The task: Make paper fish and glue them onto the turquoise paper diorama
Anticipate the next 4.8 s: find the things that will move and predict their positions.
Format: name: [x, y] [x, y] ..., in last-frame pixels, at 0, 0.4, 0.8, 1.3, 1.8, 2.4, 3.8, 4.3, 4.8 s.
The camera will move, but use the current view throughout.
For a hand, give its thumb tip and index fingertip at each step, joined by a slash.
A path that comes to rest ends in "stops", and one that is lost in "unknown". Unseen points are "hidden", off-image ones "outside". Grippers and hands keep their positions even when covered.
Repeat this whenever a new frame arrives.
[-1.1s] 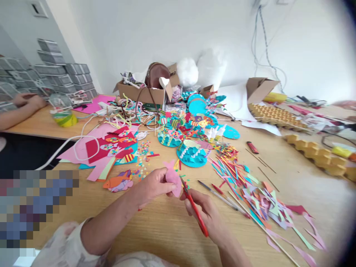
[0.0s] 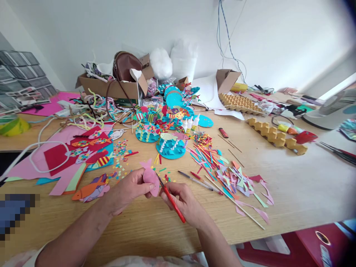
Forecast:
pink paper fish with yellow and green stripes: [151, 179] [151, 179] [152, 179] [152, 179] [153, 180] [152, 183] [154, 186] stops
left hand: [157, 187]/[154, 190] [156, 188]/[155, 192] [157, 187]/[156, 191] [158, 188]/[156, 191] [159, 189]/[156, 192] [158, 192]/[153, 194] [157, 196]/[157, 198] [157, 195]/[156, 198] [156, 198]/[157, 202]
right hand: [160, 195]/[167, 204] [160, 197]/[171, 205] [160, 196]/[169, 207] [161, 196]/[169, 207] [161, 197]/[170, 208] [161, 198]/[169, 209] [163, 197]/[171, 210] stops

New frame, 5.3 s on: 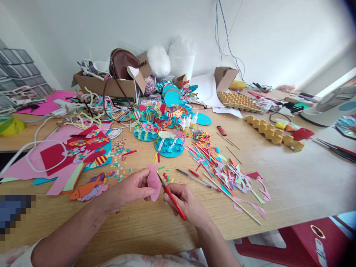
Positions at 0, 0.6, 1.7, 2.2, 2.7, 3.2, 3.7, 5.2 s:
left hand: [157, 192]/[159, 187] [153, 173]/[150, 177] [155, 172]/[151, 174] [155, 172]/[153, 175] [156, 172]/[153, 176] [157, 173]/[155, 176] [156, 173]/[154, 176] [154, 170]/[151, 173]

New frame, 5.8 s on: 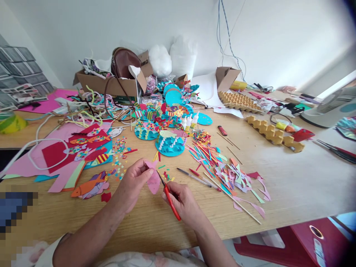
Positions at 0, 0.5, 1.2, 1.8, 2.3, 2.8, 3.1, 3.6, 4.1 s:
red-handled scissors: [169, 197] [169, 198] [169, 196] [168, 194] [183, 181] [170, 180] [174, 177] [176, 179] [189, 174]
left hand: [157, 170]/[154, 171] [156, 169]/[154, 170] [156, 169]/[153, 171] [155, 169]/[153, 171] [150, 176]/[155, 178] [151, 178]/[157, 179] [150, 179]/[152, 166] [145, 174]/[152, 182] [146, 168]/[144, 163]
right hand: [162, 192]/[171, 201] [160, 193]/[168, 203] [161, 192]/[169, 202] [160, 191]/[167, 201] [166, 186]/[171, 179] [159, 178]/[160, 177] [162, 175]/[164, 173] [167, 177]/[166, 176] [176, 174]/[177, 170]

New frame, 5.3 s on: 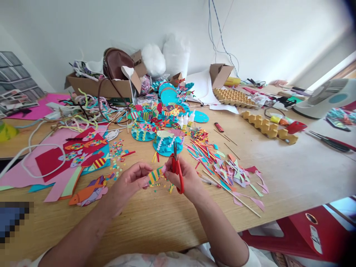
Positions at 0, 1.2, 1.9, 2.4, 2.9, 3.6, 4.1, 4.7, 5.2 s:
pink paper fish with yellow and green stripes: [156, 175] [143, 167] [137, 168] [139, 168] [141, 168] [145, 173] [144, 174] [139, 174] [138, 176]
red-handled scissors: [176, 168] [167, 189] [199, 200] [206, 201] [207, 199] [195, 195] stops
left hand: [150, 179]/[152, 172] [145, 173]/[145, 165] [137, 176]/[138, 167] [139, 174]/[140, 165] [140, 175]/[143, 166] [143, 179]/[148, 173] [141, 178]/[145, 173] [136, 174]/[138, 174] [134, 172]/[131, 176]
right hand: [163, 174]/[167, 168] [166, 187]/[170, 192] [202, 203]/[202, 206] [213, 203]/[211, 204] [210, 195]/[209, 197] [156, 165]/[157, 166] [153, 167]/[155, 169] [150, 168]/[152, 171] [146, 175]/[151, 180]

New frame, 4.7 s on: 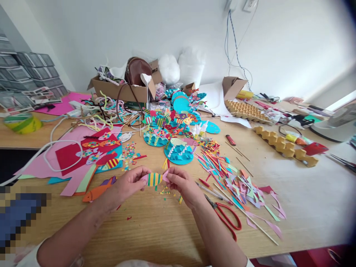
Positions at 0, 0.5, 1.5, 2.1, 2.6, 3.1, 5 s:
pink paper fish with yellow and green stripes: [155, 179] [153, 182] [107, 129] [100, 124] [101, 126] stops
left hand: [152, 179]/[153, 180] [150, 177]/[146, 181] [104, 127]/[102, 128] [98, 120]/[97, 121] [102, 125]/[100, 124] [99, 123]/[96, 122] [142, 196]/[143, 206]
right hand: [165, 175]/[166, 178] [162, 182]/[165, 187] [161, 210]/[160, 214] [160, 214]/[158, 217] [161, 214]/[158, 217] [162, 215]/[159, 219] [207, 216]/[200, 217]

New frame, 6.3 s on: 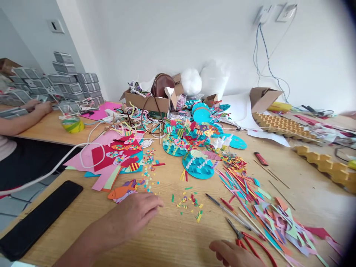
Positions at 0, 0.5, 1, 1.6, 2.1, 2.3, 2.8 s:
left hand: [156, 209]/[162, 216] [145, 167]/[149, 169] [155, 168]/[154, 173] [182, 202]/[193, 209] [171, 194]/[176, 201] [166, 189]/[170, 195] [164, 190]/[168, 197]

